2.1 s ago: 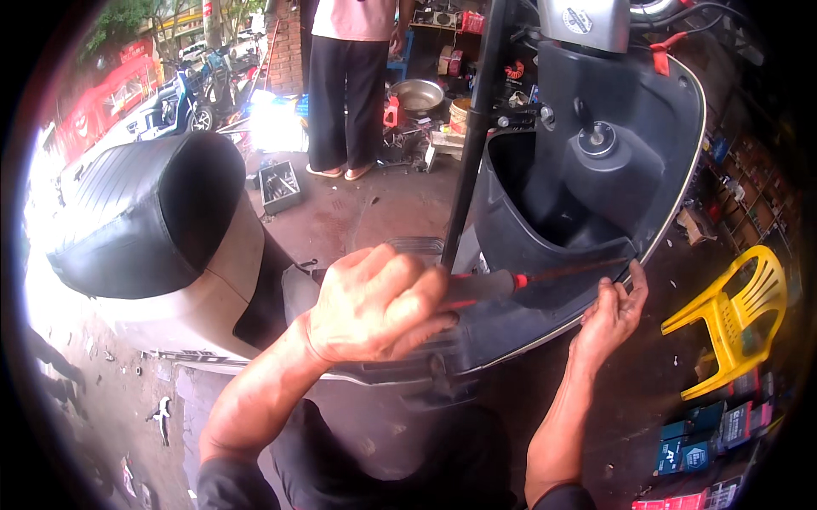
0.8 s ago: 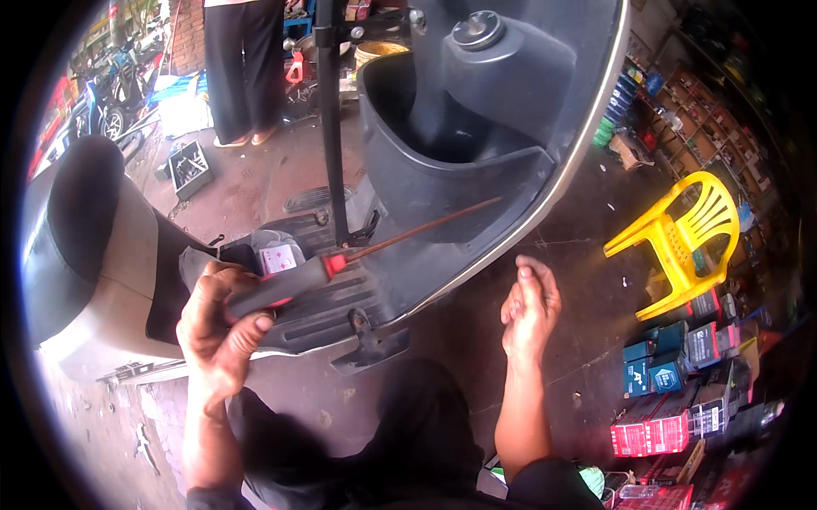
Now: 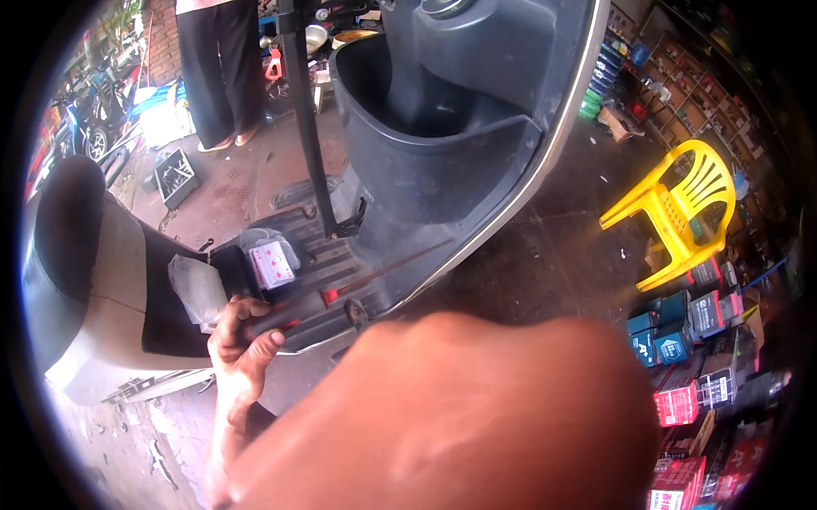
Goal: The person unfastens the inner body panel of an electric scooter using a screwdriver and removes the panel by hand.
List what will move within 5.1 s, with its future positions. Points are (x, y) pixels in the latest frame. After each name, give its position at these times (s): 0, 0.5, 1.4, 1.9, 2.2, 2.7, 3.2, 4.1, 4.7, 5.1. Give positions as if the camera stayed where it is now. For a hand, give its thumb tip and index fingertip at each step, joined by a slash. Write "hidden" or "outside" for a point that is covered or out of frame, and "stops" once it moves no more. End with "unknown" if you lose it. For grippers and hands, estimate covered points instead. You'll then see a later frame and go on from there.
long screwdriver with red and black handle: (325, 297) (321, 295) (331, 294) (329, 290) (333, 283) (344, 288) (352, 286) (345, 273) (340, 272) (346, 274)
left hand: (285, 337)/(266, 316) (281, 333)/(263, 313) (294, 332)/(278, 314) (293, 327)/(278, 309) (299, 315)/(288, 300) (308, 317)/(302, 301) (313, 328)/(312, 293) (288, 274)/(291, 276) (293, 284)/(290, 273) (297, 289)/(288, 275)
right hand: outside outside (576, 186)/(565, 195) (544, 157)/(549, 178) (552, 153)/(554, 173) (550, 160)/(551, 178) (553, 163)/(549, 180) (540, 166)/(536, 180) (459, 249)/(451, 262) (356, 290)/(351, 279)

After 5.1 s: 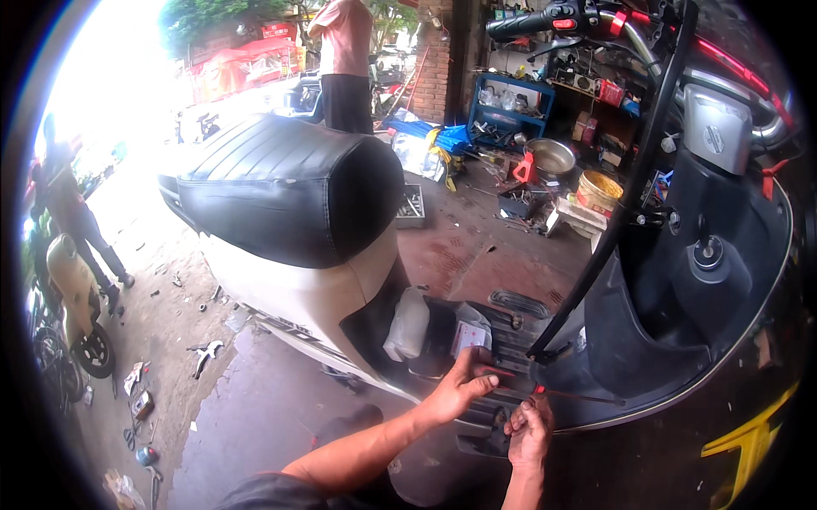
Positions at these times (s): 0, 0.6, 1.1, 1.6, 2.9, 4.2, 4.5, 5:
left hand: (499, 377)/(493, 362) (500, 386)/(493, 357) (499, 381)/(489, 370) (499, 386)/(489, 365) (489, 375)/(478, 372) (491, 377)/(481, 355) (488, 372)/(479, 360) (494, 369)/(485, 356)
right hand: (530, 403)/(529, 393) (527, 385)/(520, 384) (526, 384)/(521, 379) (530, 386)/(521, 381) (528, 389)/(517, 385) (526, 381)/(520, 378) (535, 382)/(520, 378) (525, 380)/(519, 378)

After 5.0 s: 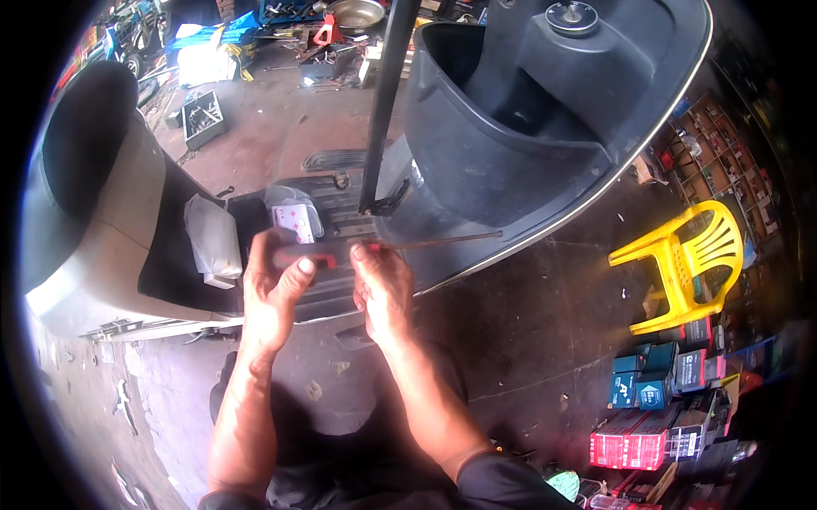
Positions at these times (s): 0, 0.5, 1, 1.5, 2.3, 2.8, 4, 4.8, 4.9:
long screwdriver with red and black handle: (370, 250) (361, 245) (381, 248) (350, 239) (355, 242) (301, 246) (280, 267) (292, 262) (293, 257)
dark grey plastic scooter storage pocket panel: (485, 163) (485, 163) (485, 163) (485, 163) (485, 163) (457, 170) (456, 186) (476, 165) (476, 165)
left hand: (308, 252)/(298, 238) (306, 265)/(287, 229) (325, 261)/(308, 228) (287, 227)/(282, 225) (286, 231)/(282, 234) (222, 216)/(228, 235) (200, 233)/(206, 240) (218, 231)/(223, 241) (221, 237)/(225, 244)
right hand: (360, 247)/(355, 247) (487, 251)/(506, 241) (495, 251)/(519, 238) (494, 250)/(505, 238) (501, 237)/(501, 240) (452, 237)/(458, 224) (438, 241)/(449, 226) (503, 255)/(495, 256) (499, 278)/(485, 281)

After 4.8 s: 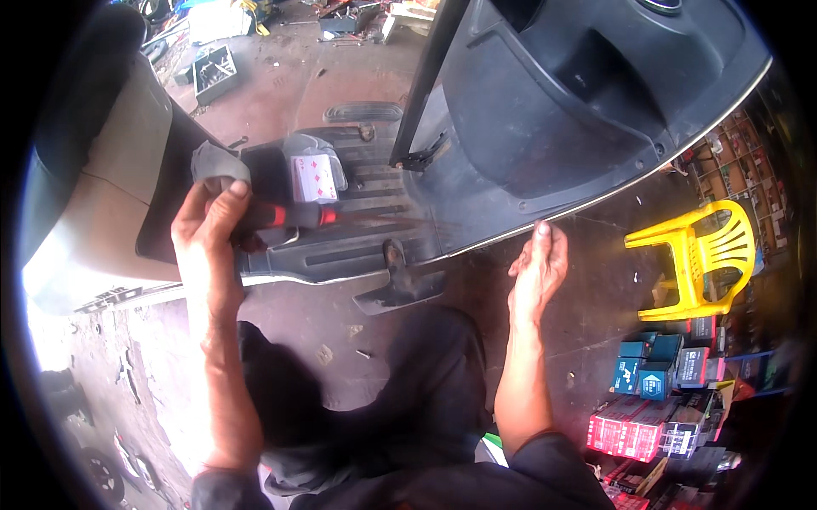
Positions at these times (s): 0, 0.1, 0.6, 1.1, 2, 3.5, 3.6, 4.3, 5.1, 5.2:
long screwdriver with red and black handle: (322, 217) (323, 211) (307, 270) (254, 297) (333, 263) (352, 261) (353, 263) (356, 268) stops
left hand: (236, 180)/(241, 191) (239, 186)/(244, 195) (254, 277)/(254, 267) (201, 317)/(204, 305) (284, 290)/(273, 265) (317, 289)/(317, 259) (317, 289)/(318, 259) (321, 294)/(326, 267) stops
right hand: (546, 225)/(535, 225) (538, 249)/(522, 251) (465, 284)/(462, 267) (424, 226)/(426, 204) (468, 260)/(478, 258) (456, 266)/(449, 273) (458, 265)/(450, 274) (458, 258)/(447, 280) (467, 257)/(445, 280) (468, 258)/(446, 279)

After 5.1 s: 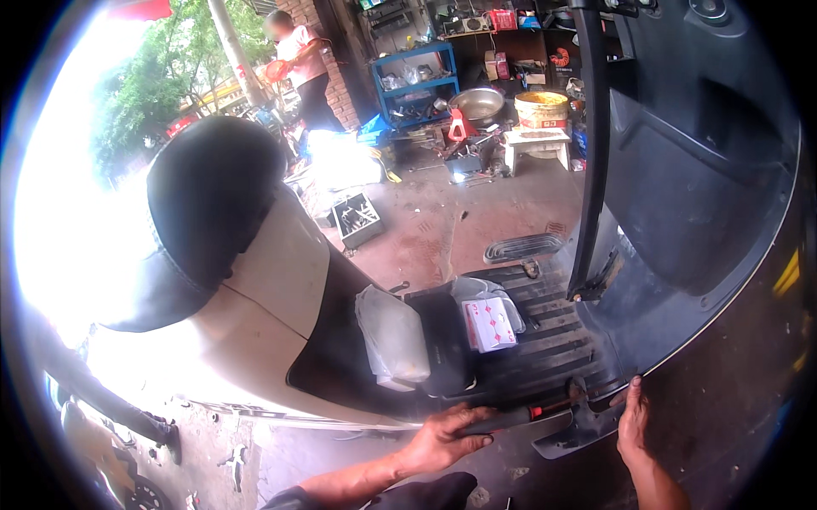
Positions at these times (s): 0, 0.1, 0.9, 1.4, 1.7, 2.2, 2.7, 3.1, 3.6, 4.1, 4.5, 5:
long screwdriver with red and black handle: (530, 413) (530, 415) (518, 422) (528, 419) (537, 418) (517, 503) hidden hidden hidden hidden hidden outside
left hand: (490, 442)/(497, 411) (491, 444)/(497, 414) (478, 451)/(482, 426) (487, 454)/(493, 426) (491, 453)/(501, 423) outside/(481, 500) unknown
right hand: (642, 378)/(619, 408) (643, 379)/(620, 406) (648, 374)/(623, 403) (660, 373)/(634, 394) (658, 379)/(641, 386) (609, 466)/(627, 450) unknown

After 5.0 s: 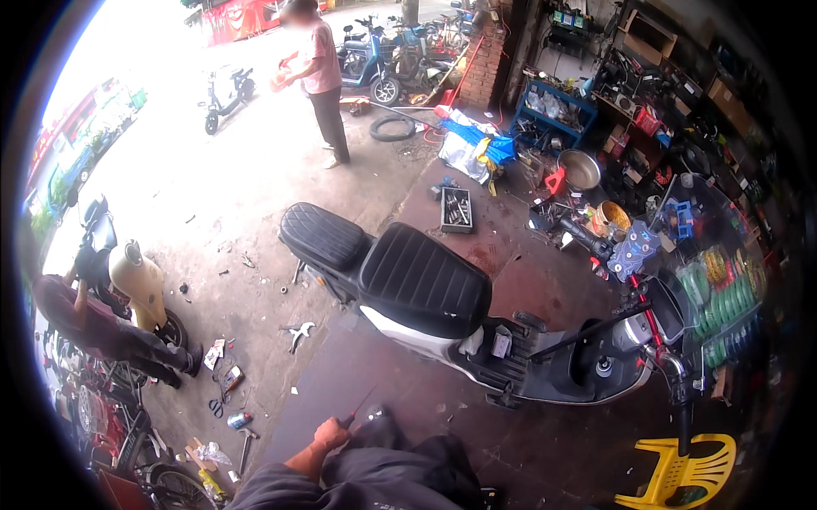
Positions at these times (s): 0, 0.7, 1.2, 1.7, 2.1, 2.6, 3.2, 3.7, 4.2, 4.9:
long screwdriver with red and black handle: (350, 419) (348, 421) (355, 414) (369, 413) (370, 424) (404, 409) (430, 422) (437, 444) (450, 423) (482, 415)
left hand: (356, 432)/(340, 430) (350, 433)/(337, 431) (352, 430)/(342, 423) (368, 426)/(359, 421) (366, 439)/(359, 429) (380, 424)/(385, 407) (416, 440)/(416, 430) (437, 457)/(427, 449) (441, 439)/(439, 429) (473, 430)/(469, 418)
right hand: (484, 467)/(484, 470) (484, 470)/(484, 474) (485, 473)/(485, 477) (490, 475)/(489, 479) outside outside (552, 457)/(550, 457) (597, 390)/(599, 394) (590, 394)/(608, 391) (583, 389)/(583, 392)

